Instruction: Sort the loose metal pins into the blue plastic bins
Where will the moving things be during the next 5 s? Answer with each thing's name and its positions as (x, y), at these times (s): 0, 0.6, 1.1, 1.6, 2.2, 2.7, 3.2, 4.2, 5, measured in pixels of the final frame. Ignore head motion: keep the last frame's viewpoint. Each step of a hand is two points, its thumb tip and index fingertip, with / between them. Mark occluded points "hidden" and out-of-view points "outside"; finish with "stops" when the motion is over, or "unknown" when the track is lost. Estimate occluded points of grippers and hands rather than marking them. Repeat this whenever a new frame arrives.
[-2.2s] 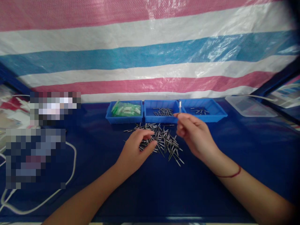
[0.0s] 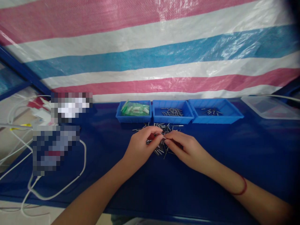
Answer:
small metal pin: (164, 136) (164, 137) (165, 136) (171, 131) hidden hidden hidden hidden hidden
small metal pin: hidden hidden hidden (177, 153) (177, 153) (171, 145) (165, 136) (168, 137) hidden
left hand: (161, 137)/(162, 133) (162, 137)/(163, 136) (161, 136)/(162, 137) (161, 140)/(165, 134) (170, 156)/(170, 148) (165, 149)/(165, 148) (162, 137)/(163, 132) (161, 137)/(163, 136) (180, 161)/(176, 153)
right hand: (166, 143)/(163, 145) (166, 143)/(163, 145) (169, 140)/(169, 143) (176, 132)/(179, 140) (193, 114)/(188, 120) (170, 138)/(166, 139) (167, 141)/(165, 142) (172, 139)/(172, 140) (211, 104)/(203, 110)

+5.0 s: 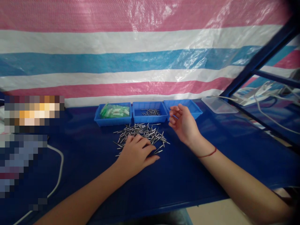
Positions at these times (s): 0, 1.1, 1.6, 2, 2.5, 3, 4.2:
small metal pin: (158, 153) (143, 134) (145, 134) (146, 131) hidden hidden hidden
small metal pin: hidden hidden hidden hidden hidden (157, 149) (144, 136)
left hand: (158, 156)/(155, 150) (140, 136)/(141, 135) (140, 135)/(141, 133) (142, 137)/(141, 130) (152, 151)/(158, 147) (152, 150)/(155, 148) (141, 136)/(142, 136)
right hand: (178, 104)/(173, 110) (145, 138)/(144, 140) (148, 136)/(149, 136) (151, 132)/(155, 140) (178, 104)/(173, 109) (161, 118)/(159, 122) (144, 139)/(144, 143)

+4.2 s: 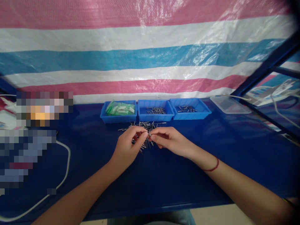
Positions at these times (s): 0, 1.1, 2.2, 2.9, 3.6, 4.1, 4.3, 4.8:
small metal pin: (149, 134) (183, 104) hidden hidden hidden hidden hidden hidden
small metal pin: hidden hidden hidden (150, 132) (151, 132) (153, 134) (175, 108) hidden
left hand: (146, 135)/(146, 134) (148, 141)/(152, 135) (154, 145)/(152, 144) (149, 135)/(147, 133) (147, 134)/(147, 135) (150, 137)/(152, 136) (147, 136)/(149, 131) (146, 145)/(143, 142)
right hand: (150, 137)/(149, 141) (187, 101)/(183, 105) (164, 122)/(161, 125) (151, 140)/(150, 141) (153, 135)/(154, 137) (157, 134)/(158, 137) (175, 112)/(174, 113) (177, 110)/(174, 109)

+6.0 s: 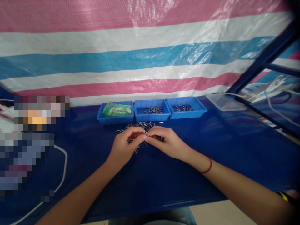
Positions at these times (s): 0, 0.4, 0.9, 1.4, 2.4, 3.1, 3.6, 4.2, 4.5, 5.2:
small metal pin: (146, 134) (145, 134) (148, 131) (167, 109) hidden hidden hidden hidden hidden hidden
small metal pin: hidden hidden hidden hidden (144, 135) (146, 135) (146, 133) (155, 121) (177, 104) hidden
left hand: (144, 136)/(144, 134) (143, 135)/(144, 133) (142, 134)/(143, 133) (143, 137)/(144, 136) (141, 137)/(140, 138) (144, 137)/(143, 136) (142, 135)/(142, 135) (144, 139)/(144, 132) (140, 149)/(142, 145) (142, 141)/(142, 142)
right hand: (146, 140)/(145, 142) (147, 139)/(144, 139) (152, 133)/(150, 132) (172, 109)/(170, 114) (151, 137)/(148, 133) (147, 140)/(146, 142) (149, 137)/(148, 138) (159, 122)/(160, 128) (182, 101)/(182, 103) (150, 142)/(148, 140)

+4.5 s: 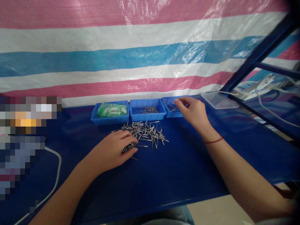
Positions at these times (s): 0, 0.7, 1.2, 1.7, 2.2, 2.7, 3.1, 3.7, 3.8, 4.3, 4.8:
small metal pin: hidden (141, 141) (142, 138) (142, 137) (173, 104) hidden hidden hidden hidden hidden hidden
small metal pin: hidden hidden hidden hidden hidden (148, 141) (142, 138) (142, 135) (142, 135) (143, 134) (173, 103)
left hand: (136, 150)/(138, 146) (138, 142)/(138, 143) (142, 140)/(142, 143) (142, 140)/(140, 140) (145, 149)/(148, 143) (144, 143)/(145, 142) (142, 141)/(141, 139) (140, 137)/(139, 136) (140, 138)/(139, 136) (140, 137)/(140, 136) (140, 140)/(142, 139)
right hand: (178, 101)/(177, 102) (146, 143)/(144, 141) (143, 140)/(142, 139) (147, 136)/(144, 137) (176, 102)/(174, 105) (155, 123)/(153, 126) (145, 140)/(144, 143) (145, 140)/(144, 143) (145, 139)/(144, 142) (146, 136)/(146, 136) (176, 102)/(174, 106)

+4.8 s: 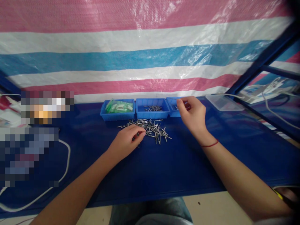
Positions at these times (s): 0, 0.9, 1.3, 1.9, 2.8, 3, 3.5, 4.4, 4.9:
left hand: (144, 134)/(146, 134) (146, 133)/(147, 131) (145, 132)/(145, 133) (144, 133)/(145, 135) (135, 139)/(142, 137) (134, 139)/(141, 137) (138, 140)/(137, 142) (143, 132)/(143, 131) (142, 133)/(142, 131)
right hand: (180, 101)/(178, 105) (150, 137)/(148, 138) (147, 137)/(147, 138) (153, 131)/(154, 133) (171, 110)/(169, 110) (165, 118)/(162, 118) (156, 132)/(155, 132) (148, 135)/(144, 135) (150, 134)/(147, 134)

